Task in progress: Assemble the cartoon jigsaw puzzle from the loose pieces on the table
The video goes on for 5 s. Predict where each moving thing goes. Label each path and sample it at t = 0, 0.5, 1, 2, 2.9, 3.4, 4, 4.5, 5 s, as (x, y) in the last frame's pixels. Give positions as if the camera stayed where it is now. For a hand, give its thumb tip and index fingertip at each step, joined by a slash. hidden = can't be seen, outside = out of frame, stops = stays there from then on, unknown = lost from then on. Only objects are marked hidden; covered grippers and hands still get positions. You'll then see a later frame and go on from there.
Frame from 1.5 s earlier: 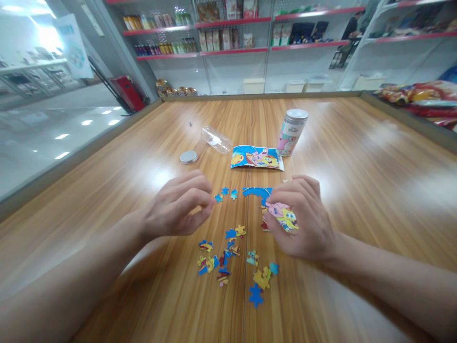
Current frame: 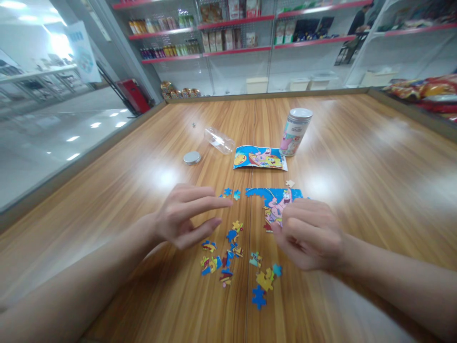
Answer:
left hand: (218, 220)/(232, 212) (224, 246)/(249, 197) (223, 239)/(244, 190) (236, 258)/(256, 237) (215, 212)/(215, 219) (211, 251)/(208, 240) (219, 251)/(220, 257) (217, 264)/(221, 264) (221, 265)/(222, 260)
right hand: (280, 229)/(292, 242) (270, 230)/(265, 190) (269, 220)/(260, 186) (271, 211)/(260, 192) (275, 214)/(265, 217) (277, 228)/(260, 229) (277, 225)/(263, 229) (277, 227)/(265, 233) (277, 226)/(267, 234)

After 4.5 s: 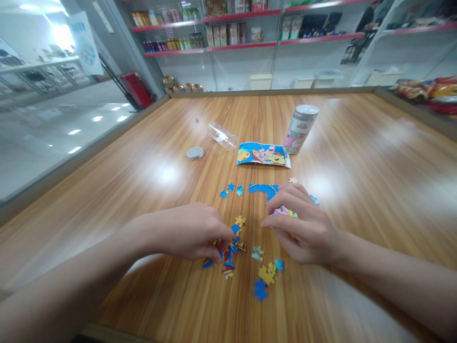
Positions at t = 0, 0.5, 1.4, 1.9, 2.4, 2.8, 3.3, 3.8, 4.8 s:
left hand: (220, 257)/(223, 258) (223, 258)/(224, 254) (233, 160)/(223, 173) (235, 189)/(235, 184) (231, 177)/(232, 180) (230, 185)/(240, 188) (229, 182)/(233, 184) (228, 189)/(235, 190) (238, 215)/(237, 219)
right hand: (279, 223)/(268, 228) (280, 222)/(270, 229) (280, 209)/(271, 212) (284, 209)/(274, 213) (280, 208)/(269, 209) (274, 214)/(261, 210) (284, 217)/(282, 231) (276, 224)/(286, 238) (275, 268)/(279, 261)

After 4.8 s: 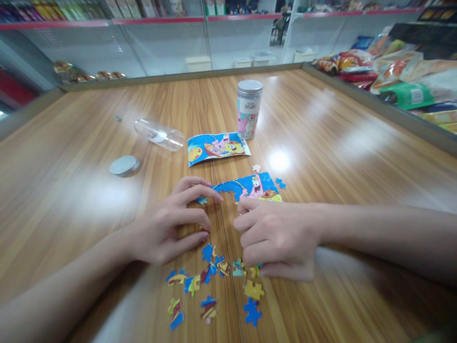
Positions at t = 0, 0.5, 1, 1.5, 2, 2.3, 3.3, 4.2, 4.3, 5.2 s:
blue two-tab puzzle piece: (281, 183) (281, 183) (281, 183) (281, 183) (281, 183) (281, 183) (281, 181) (218, 193) (218, 193) (214, 203)
blue puzzle piece with pale back: (256, 168) (256, 168) (256, 168) (256, 168) (256, 168) (256, 168) (256, 168) (256, 168) (257, 167) (255, 181)
turquoise puzzle piece: (260, 265) (254, 260) (247, 255) stops
left hand: (206, 230)/(206, 235) (203, 207)/(206, 209) (203, 203)/(209, 205) (207, 210)/(223, 189) (206, 211)/(225, 191) (206, 210)/(224, 192) (198, 198)/(210, 179) (203, 200)/(203, 201) (205, 203)/(214, 194) (207, 206)/(212, 205)
right hand: (263, 274)/(264, 264) (253, 264)/(252, 256) (273, 219)/(282, 224) (233, 230)/(227, 181) (234, 231)/(226, 183) (242, 224)/(234, 209) (284, 186)/(283, 185) (252, 161)/(255, 158) (259, 168)/(262, 162) (260, 187)/(258, 184)

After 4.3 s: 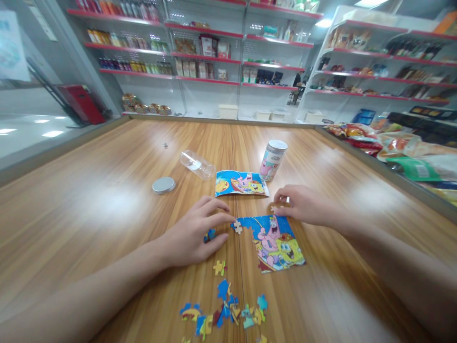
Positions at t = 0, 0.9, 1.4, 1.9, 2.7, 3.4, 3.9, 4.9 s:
blue two-tab puzzle piece: (238, 227) (232, 236) (231, 255) stops
blue puzzle piece with pale back: (274, 209) (274, 223) (257, 230) (251, 224) (242, 218) (240, 217) (237, 218) (232, 217)
left hand: (225, 234)/(234, 227) (226, 238)/(230, 237) (224, 240)/(236, 239) (226, 240)/(241, 229) (228, 243)/(243, 234) (223, 239)/(240, 227) (220, 229)/(234, 223) (213, 221)/(223, 220)
right hand: (276, 209)/(278, 204) (277, 229)/(275, 226) (260, 233)/(258, 232) (254, 224)/(249, 224) (248, 221)/(244, 222) (248, 221)/(244, 222) (248, 222)/(244, 222) (257, 218)/(249, 219)

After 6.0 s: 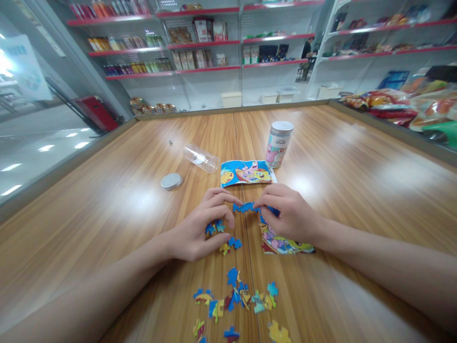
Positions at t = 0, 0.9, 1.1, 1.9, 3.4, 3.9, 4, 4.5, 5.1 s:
blue and turquoise puzzle piece: (220, 227) (220, 227) (220, 227) (220, 227) (220, 227) (220, 227) (222, 237) (228, 226) (234, 214)
small blue puzzle piece: hidden (217, 217) (216, 216) (234, 235) stops
left hand: (229, 237)/(232, 235) (214, 219)/(220, 217) (216, 222)/(224, 221) (201, 202)/(202, 210) (211, 226)/(218, 219) (215, 238)/(224, 228) (216, 243)/(225, 232) (223, 232)/(227, 223) (230, 216)/(231, 211)
right hand: (264, 208)/(256, 210) (252, 258)/(244, 251) (253, 267)/(241, 266) (268, 219)/(254, 229) (258, 213)/(253, 215) (255, 223)/(242, 220) (252, 227)/(239, 222) (253, 222)/(243, 216) (252, 227)/(241, 215)

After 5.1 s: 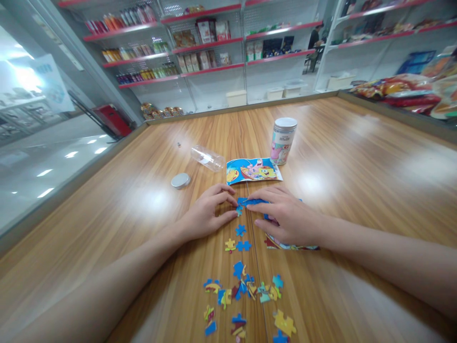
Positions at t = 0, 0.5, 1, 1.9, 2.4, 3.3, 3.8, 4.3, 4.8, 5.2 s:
left hand: (236, 213)/(237, 208) (236, 214)/(237, 210) (235, 212)/(238, 209) (233, 217)/(241, 213) (225, 214)/(241, 215) (219, 221)/(219, 219) (218, 222)/(216, 222) (231, 232)/(241, 220) (230, 235)/(245, 220) (229, 236)/(243, 219)
right hand: (257, 223)/(247, 212) (259, 223)/(248, 213) (260, 223)/(249, 213) (261, 225)/(248, 215) (260, 222)/(247, 214) (261, 219)/(247, 212) (273, 247)/(266, 244) (271, 270)/(266, 258) (271, 278)/(249, 273) (276, 300)/(245, 270)

